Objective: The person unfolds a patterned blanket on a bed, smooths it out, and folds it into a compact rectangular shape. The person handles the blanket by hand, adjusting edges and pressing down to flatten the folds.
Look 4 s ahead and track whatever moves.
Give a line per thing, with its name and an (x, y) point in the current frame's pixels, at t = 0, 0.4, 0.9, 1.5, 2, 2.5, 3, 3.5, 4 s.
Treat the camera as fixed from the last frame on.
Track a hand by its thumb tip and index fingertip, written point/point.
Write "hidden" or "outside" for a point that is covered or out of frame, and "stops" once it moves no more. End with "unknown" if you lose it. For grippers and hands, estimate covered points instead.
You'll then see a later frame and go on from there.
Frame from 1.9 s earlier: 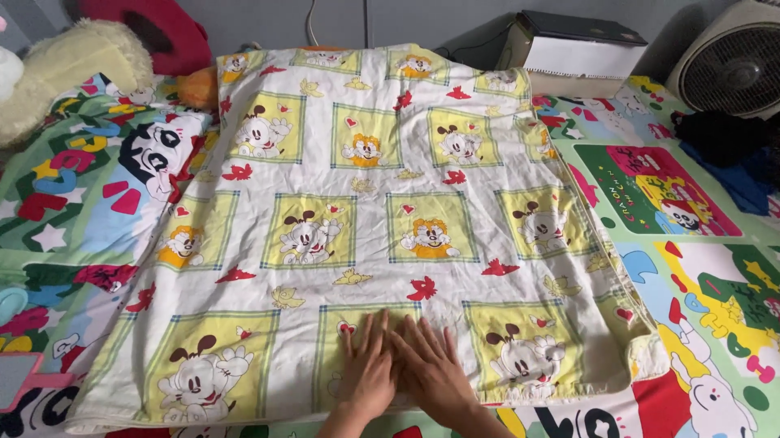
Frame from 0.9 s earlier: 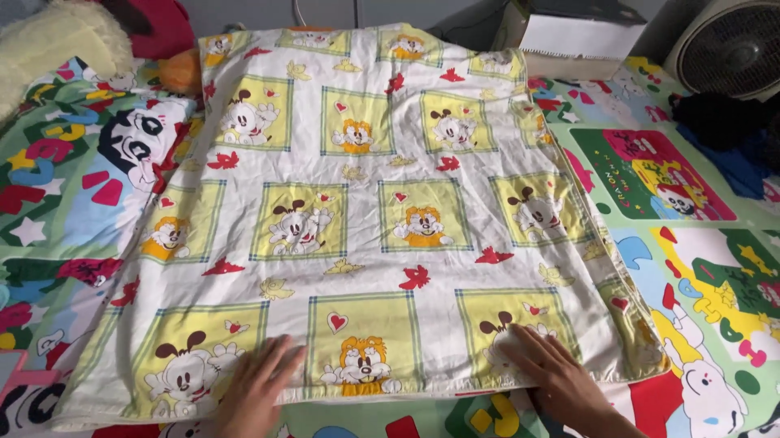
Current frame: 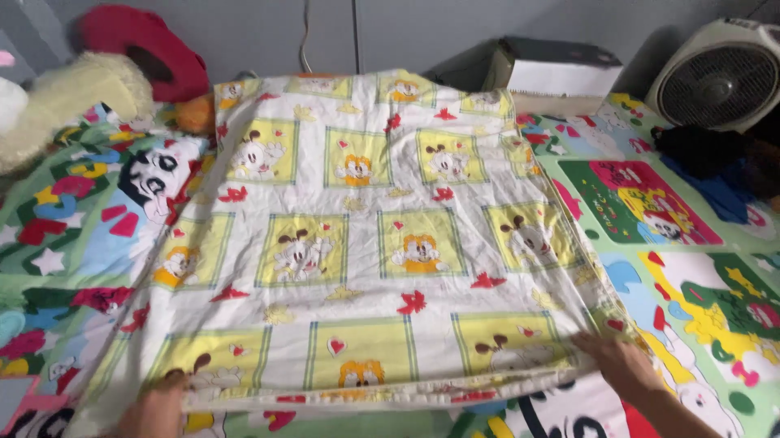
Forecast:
white and yellow cartoon-patterned blanket: (363, 243) (366, 247) (373, 245) (371, 268) (377, 258) (375, 298) (371, 347) (378, 299) (375, 296)
left hand: (182, 385)/(190, 374) (163, 405)/(167, 403) outside/(167, 405) (166, 343)/(174, 292) (198, 420)/(248, 349) outside/(187, 400) outside (174, 355)/(217, 310) (186, 393)/(234, 346)
right hand: (595, 353)/(573, 332) (615, 355)/(581, 339) (649, 390)/(598, 380) (606, 323)/(589, 278) (575, 393)/(520, 353) outside/(571, 412) outside (598, 350)/(574, 305) (598, 406)/(540, 366)

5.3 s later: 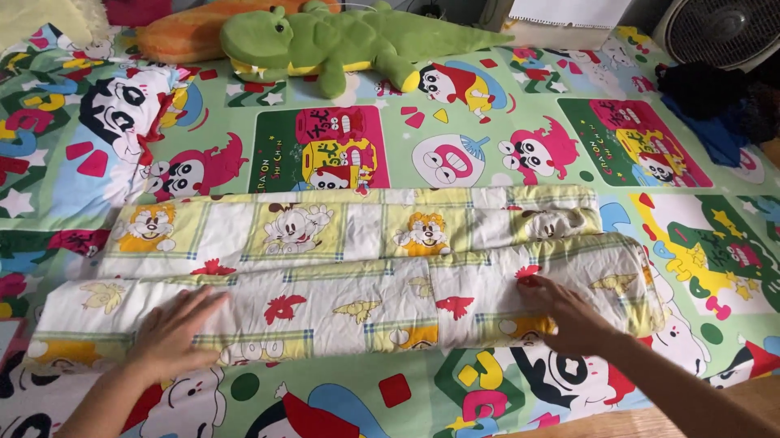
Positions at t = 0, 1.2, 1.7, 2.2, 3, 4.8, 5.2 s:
white and yellow cartoon-patterned blanket: (360, 280) (361, 281) (367, 294) (362, 295) (373, 245) (382, 262) (382, 261)
left hand: (221, 356)/(223, 293) (255, 320)/(264, 293) (263, 333)/(239, 355) (278, 262)/(286, 238) (216, 192)/(220, 193) unknown
right hand: (544, 336)/(519, 286) (514, 287)/(499, 258) (546, 339)/(539, 341) (512, 270)/(495, 216) (555, 203)/(559, 189) (595, 374)/(562, 341) (564, 321)/(542, 254)

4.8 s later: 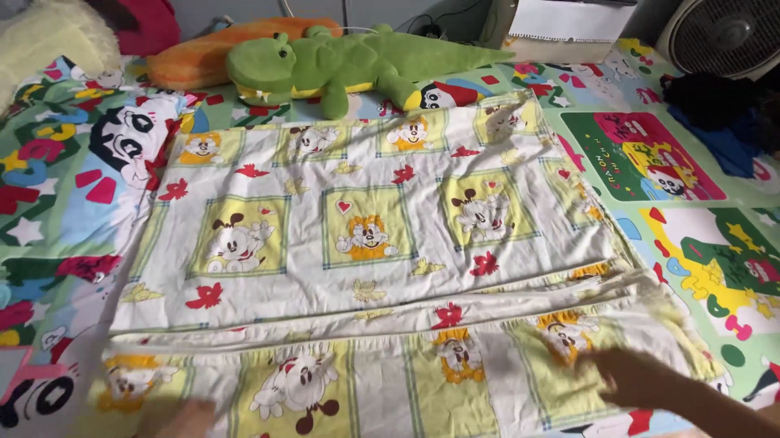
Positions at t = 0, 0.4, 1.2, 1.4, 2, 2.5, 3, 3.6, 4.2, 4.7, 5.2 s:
white and yellow cartoon-patterned blanket: (384, 280) (382, 281) (385, 234) (366, 259) (364, 265) (366, 260) (367, 264) (372, 254) (377, 251) (378, 246) (377, 253)
right hand: (607, 397)/(571, 362) (573, 341)/(547, 271) (595, 113)/(649, 55) (526, 280)/(532, 244) (603, 306)/(620, 319) (605, 312)/(615, 319) (558, 316)/(605, 295) (536, 236)/(551, 206) (500, 190)/(500, 165) (403, 207)/(400, 181) (536, 206)/(544, 189)

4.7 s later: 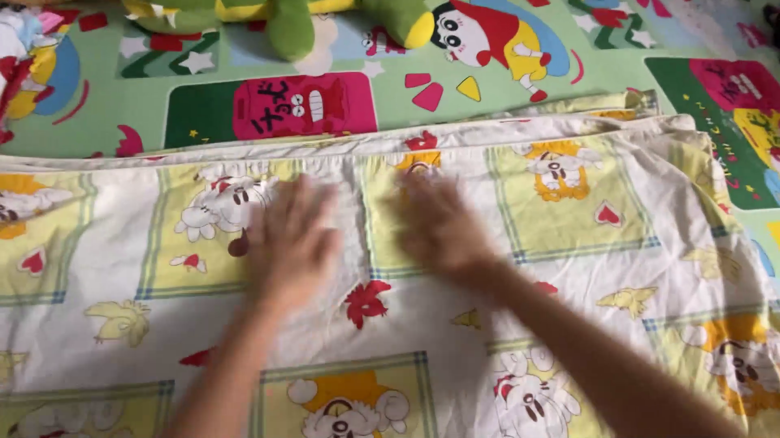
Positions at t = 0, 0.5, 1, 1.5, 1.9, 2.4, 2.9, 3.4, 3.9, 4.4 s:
white and yellow cartoon-patterned blanket: (366, 298) (365, 308) (362, 347) (390, 350) (418, 360) (513, 351) (490, 345) (467, 332) (485, 325) (496, 330)
left hand: (331, 231)/(323, 189) (131, 273)/(71, 254) outside/(156, 416) outside outside outside outside outside outside outside
right hand: (407, 231)/(400, 186) (614, 226)/(626, 197) (513, 393)/(509, 333) (630, 391)/(646, 350) (557, 430)/(552, 377) outside/(422, 415) (312, 418)/(290, 382) (397, 239)/(405, 181) (412, 338)/(434, 285) (421, 360)/(419, 317)

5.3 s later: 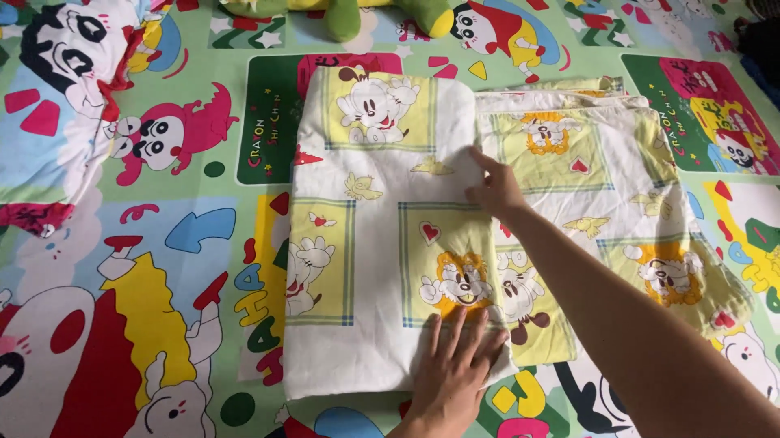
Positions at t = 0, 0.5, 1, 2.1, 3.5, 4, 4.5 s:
white and yellow cartoon-patterned blanket: (494, 225) (492, 225) (459, 234) (459, 235) (528, 198) (553, 225) (557, 220)
left hand: (486, 390)/(504, 331) (492, 398)/(497, 330) (336, 396)/(335, 327) (282, 358)/(250, 344) unknown
right hand: (470, 195)/(471, 147) (455, 182)/(475, 150) (430, 149)/(452, 140) (379, 180)/(387, 140) (478, 68)/(469, 35) (548, 125)/(558, 105) (501, 123)/(499, 92)

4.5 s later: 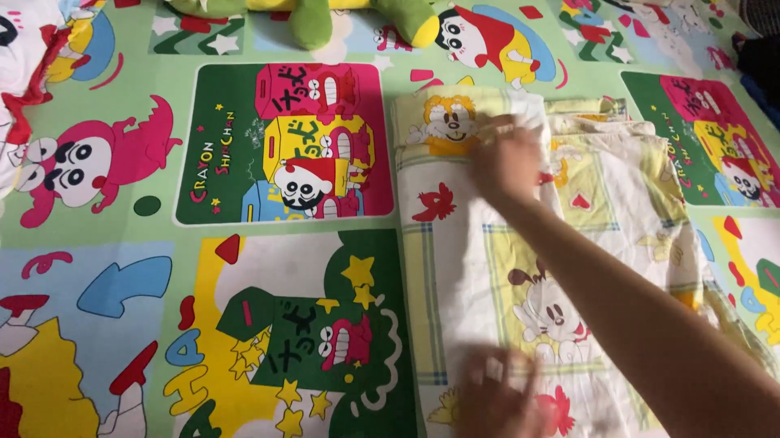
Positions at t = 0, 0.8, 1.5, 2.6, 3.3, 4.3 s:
white and yellow cartoon-patterned blanket: (548, 268) (552, 289) (538, 306) (452, 329) (452, 322) (649, 386)
left hand: (514, 397)/(508, 339) (456, 380)/(405, 339) (394, 417)/(375, 379) (320, 316)/(304, 356) (316, 320)/(288, 368) outside
right hand: (484, 149)/(483, 113) (387, 261)/(394, 198) (372, 393)/(366, 336) (298, 297)/(284, 256) (299, 223)/(360, 153) (685, 252)/(691, 160)

